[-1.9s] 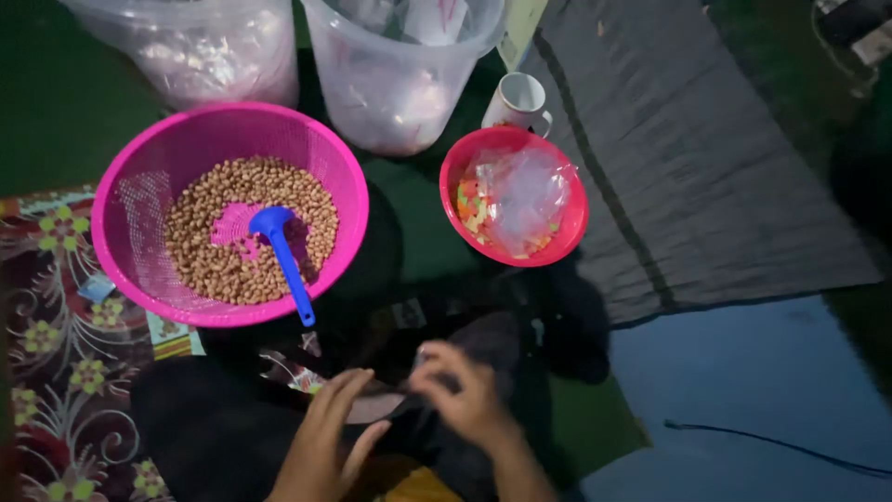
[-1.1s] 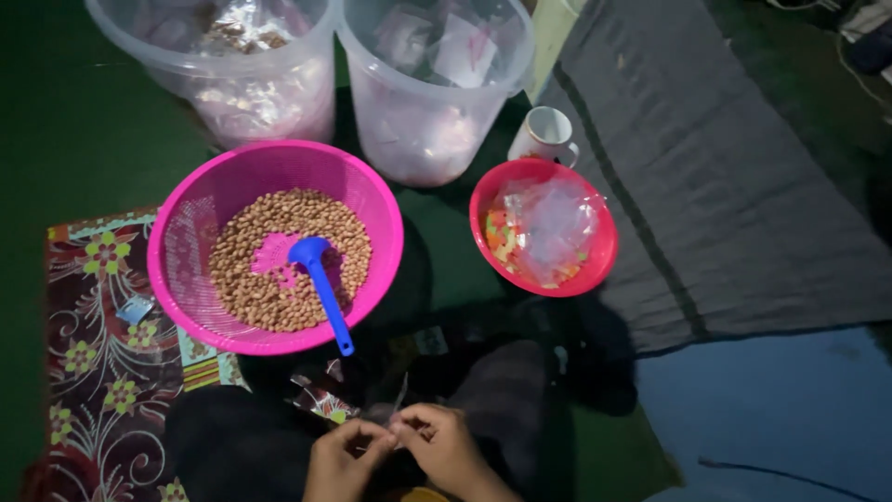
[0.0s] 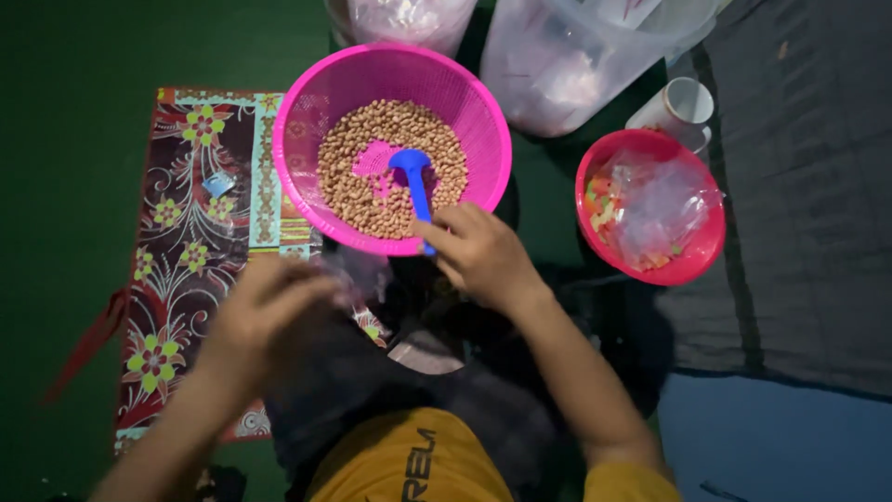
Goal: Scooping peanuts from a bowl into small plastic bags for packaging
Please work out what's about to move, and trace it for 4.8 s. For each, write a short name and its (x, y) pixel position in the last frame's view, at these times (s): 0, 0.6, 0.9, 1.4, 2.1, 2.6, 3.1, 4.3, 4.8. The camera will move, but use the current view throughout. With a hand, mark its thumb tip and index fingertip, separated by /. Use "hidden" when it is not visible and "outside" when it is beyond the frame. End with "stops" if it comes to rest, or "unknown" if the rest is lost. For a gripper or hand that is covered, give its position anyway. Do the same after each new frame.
blue plastic scoop: (417, 192) (448, 192) (449, 164) (401, 156) (430, 196) (411, 199) stops
small clear zip bag: (354, 279) (330, 168) (362, 176) (369, 173) (365, 182) (412, 309) (414, 328) (878, 117) hidden
left hand: (322, 308)/(339, 281) (321, 176)/(321, 174) (345, 179)/(344, 180) (351, 181)/(350, 183) (356, 196)/(363, 181) (405, 313)/(411, 284) (411, 318)/(411, 316) (311, 303)/(303, 287) (307, 309)/(298, 292)
right hand: (424, 246)/(416, 226) (518, 200)/(504, 193) (536, 202)/(524, 189) (439, 225)/(436, 201) (434, 260)/(434, 238) (428, 299)/(435, 300) (421, 315)/(423, 318) (742, 160)/(770, 130) (592, 181)/(590, 172)

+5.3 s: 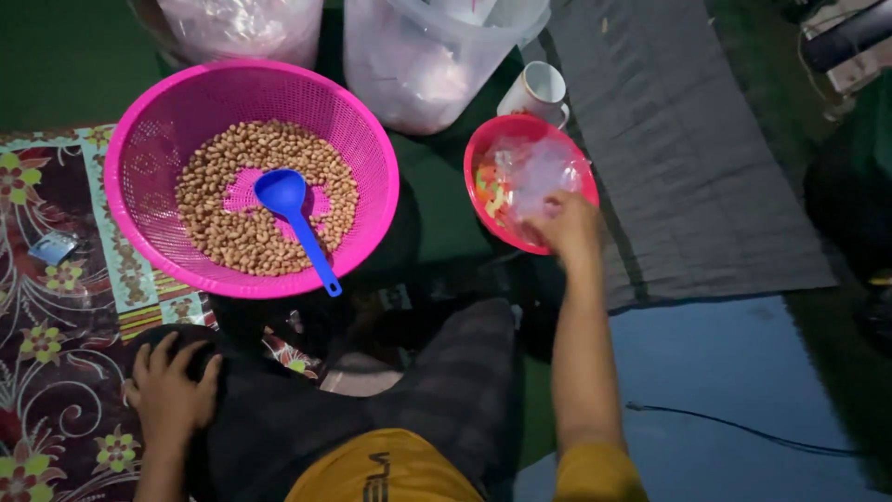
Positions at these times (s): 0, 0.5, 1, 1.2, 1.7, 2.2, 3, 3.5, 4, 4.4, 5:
blue plastic scoop: (298, 226) (298, 226) (298, 226) (298, 226) (298, 226) (298, 226) (298, 226) (298, 226) (308, 212) (267, 219) (334, 185)
small clear zip bag: hidden (544, 208) (476, 307) (416, 366) (380, 358) (373, 360) (367, 371) (331, 369) (281, 376) (158, 343) (215, 241)
left hand: (218, 357)/(206, 344) (208, 374)/(192, 357) (376, 381)/(374, 354) (400, 381)/(404, 358) (361, 369)/(361, 373) (364, 364)/(360, 369) (356, 389)/(367, 374) (315, 392)/(321, 378) (273, 409)/(268, 391) (149, 383)/(128, 364) (193, 252)/(194, 246)
right hand: (526, 218)/(542, 202) (545, 209)/(545, 206) (490, 297)/(490, 301) (422, 351)/(419, 352) (398, 355)/(397, 333) (385, 354)/(398, 352) (381, 366)/(378, 372) (336, 332)/(333, 280) (320, 233)/(327, 234) (292, 260)/(273, 236) (407, 216)/(392, 193)

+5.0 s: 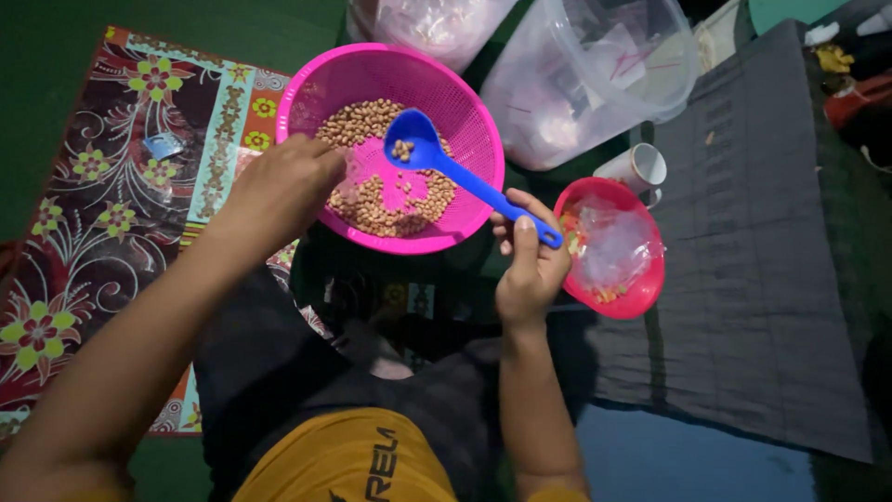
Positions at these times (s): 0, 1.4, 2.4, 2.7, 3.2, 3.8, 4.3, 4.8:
blue plastic scoop: (459, 173) (437, 176) (408, 200) stops
small clear zip bag: (351, 179) (358, 166) (379, 257) (409, 302) (398, 319) (643, 251) hidden hidden
left hand: (331, 179)/(334, 176) (332, 173)/(337, 173) (379, 261)/(407, 244) (405, 286)/(407, 281) (390, 299)/(396, 299) (303, 294)/(294, 269) (270, 304)/(262, 288) (274, 304)/(265, 285)
right hand: (524, 217)/(514, 194) (492, 230)/(484, 207) (423, 270)/(434, 226) (424, 284)/(423, 287) (409, 301)/(414, 307) (642, 260)/(649, 260) (527, 107)/(519, 92) (628, 255)/(633, 244)

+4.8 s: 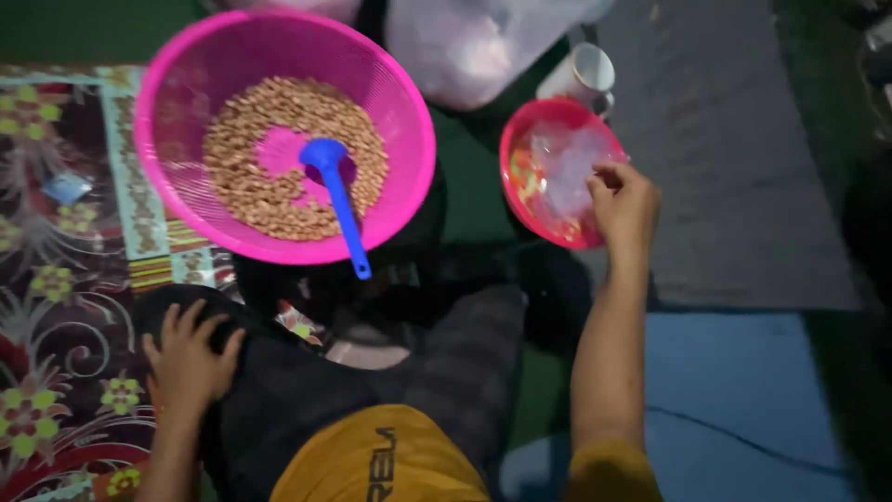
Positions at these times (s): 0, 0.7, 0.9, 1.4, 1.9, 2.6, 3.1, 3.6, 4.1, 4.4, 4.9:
small clear zip bag: hidden hidden hidden (590, 183) (545, 244) (456, 331) (421, 338) (400, 342) (395, 346) (397, 354) (344, 330)
left hand: (242, 334)/(226, 317) (250, 346)/(231, 326) (375, 356)/(396, 340) (615, 384)/(670, 320) (517, 322)/(526, 279) (438, 341)/(441, 330) (390, 337)/(393, 338) (399, 357)/(395, 357) (379, 352)/(381, 352) (375, 388)/(395, 359) (322, 356)/(321, 343)
right hand: (590, 181)/(594, 168) (567, 194)/(565, 201) (567, 193)/(568, 196) (560, 195)/(558, 197) (561, 240)/(553, 242) (444, 338)/(457, 294) (441, 325)/(452, 324) (406, 350)/(410, 347) (409, 347)/(404, 350) (405, 350)/(404, 355) (391, 312)/(402, 253)

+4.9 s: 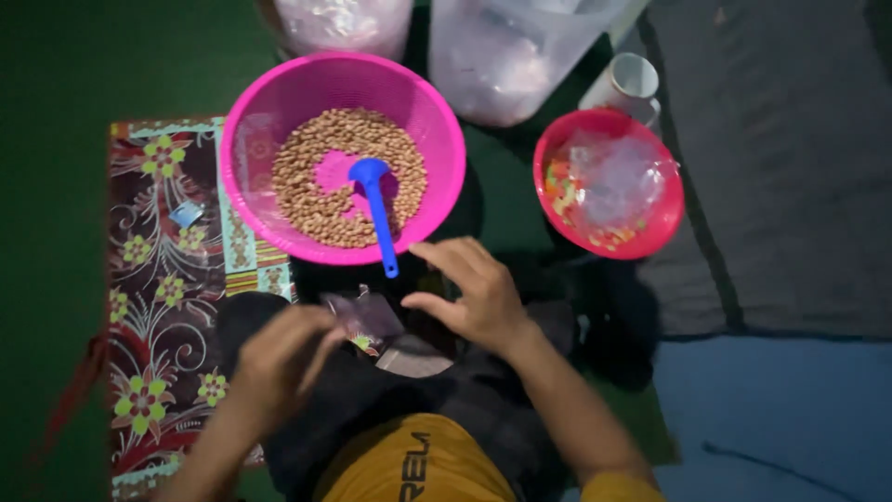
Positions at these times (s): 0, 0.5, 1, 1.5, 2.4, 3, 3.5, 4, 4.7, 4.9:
blue plastic scoop: (376, 205) (367, 193) (385, 192) (373, 158) (344, 166) (392, 189) (375, 205) stops
small clear zip bag: (362, 318) (249, 213) (258, 178) (307, 189) (329, 183) (319, 217) (380, 311) (373, 305) (374, 347) (372, 345)
left hand: (342, 339)/(341, 328) (226, 224)/(222, 225) (247, 196)/(239, 195) (300, 191)/(305, 183) (319, 191)/(320, 187) (307, 188)/(297, 184) (368, 306)/(380, 292) (372, 314)/(372, 315) (367, 330)/(374, 327) (367, 325)/(372, 323)
right hand: (403, 303)/(413, 248) (362, 235)/(351, 214) (442, 178)/(424, 177) (433, 173)/(415, 161) (366, 214)/(355, 192) (396, 233)/(383, 217) (391, 295)/(380, 291) (379, 313)/(377, 314) (371, 326)/(376, 333) (375, 337)/(376, 330)

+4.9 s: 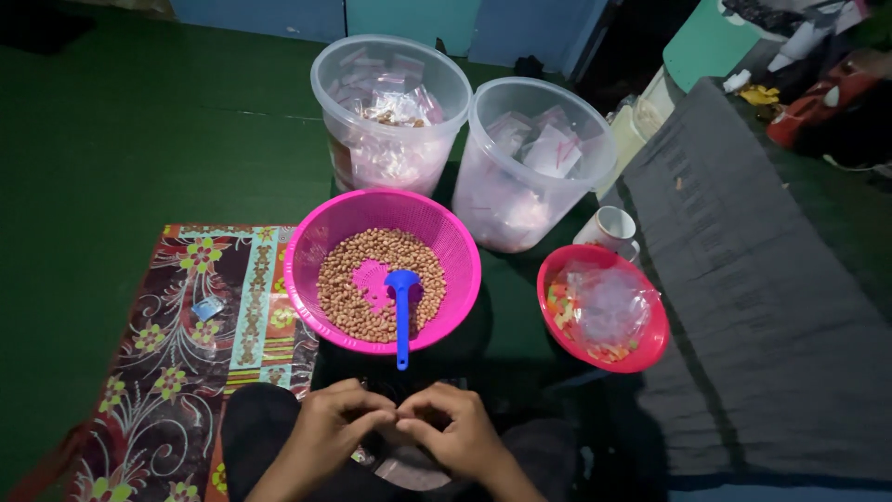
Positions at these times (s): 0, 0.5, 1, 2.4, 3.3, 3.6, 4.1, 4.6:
small clear zip bag: (394, 432) (666, 293) hidden hidden hidden hidden hidden hidden
small clear zip bag: hidden hidden hidden (610, 310) (517, 400) (472, 440) (443, 439) (443, 434)
left hand: (392, 413)/(395, 412) (321, 456)/(309, 420) (313, 435)/(305, 424) (319, 436)/(311, 426) (470, 463)/(471, 418) (466, 437)/(464, 442) (417, 443)/(422, 442) (431, 458)/(432, 454)
right hand: (399, 424)/(402, 417) (675, 318)/(683, 325) (471, 235)/(459, 210) (602, 305)/(616, 310) (551, 394)/(566, 391) (489, 425)/(498, 415) (467, 422)/(473, 419) (430, 452)/(443, 446)

